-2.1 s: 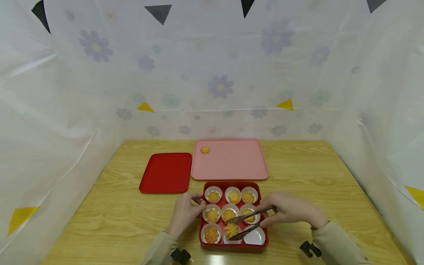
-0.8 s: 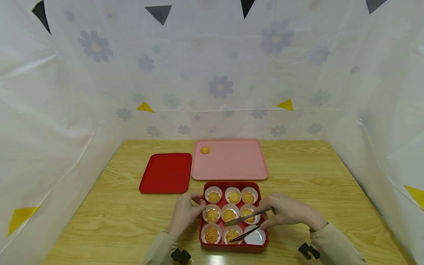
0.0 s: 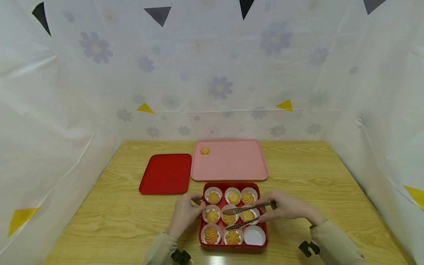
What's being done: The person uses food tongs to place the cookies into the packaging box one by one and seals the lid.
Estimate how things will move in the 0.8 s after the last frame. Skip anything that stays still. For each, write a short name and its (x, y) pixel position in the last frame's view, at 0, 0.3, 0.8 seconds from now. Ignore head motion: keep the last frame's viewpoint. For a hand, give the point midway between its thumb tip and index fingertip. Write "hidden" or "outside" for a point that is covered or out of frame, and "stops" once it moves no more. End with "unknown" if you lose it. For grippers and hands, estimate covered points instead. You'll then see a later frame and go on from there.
metal food tongs: (249, 213) (247, 182) (238, 156)
right hand: (256, 213) (255, 185) (243, 161)

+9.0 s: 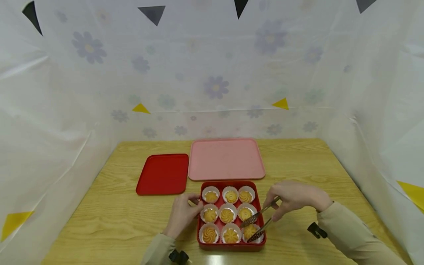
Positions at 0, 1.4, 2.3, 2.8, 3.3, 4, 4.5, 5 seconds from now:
metal food tongs: (262, 219) (263, 180) (288, 177) (288, 180) stops
right hand: (268, 216) (270, 183) (292, 178) (293, 182) (293, 185) (292, 189) (292, 187) (283, 179)

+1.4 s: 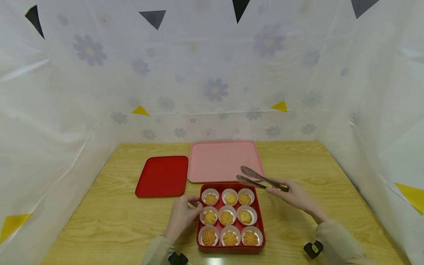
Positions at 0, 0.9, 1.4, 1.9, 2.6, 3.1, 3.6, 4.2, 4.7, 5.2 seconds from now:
metal food tongs: (262, 182) (287, 178) (287, 182) stops
right hand: (269, 185) (291, 180) (292, 184) (292, 187) (292, 191) (291, 189) (283, 181) (267, 185) (265, 187) (264, 188)

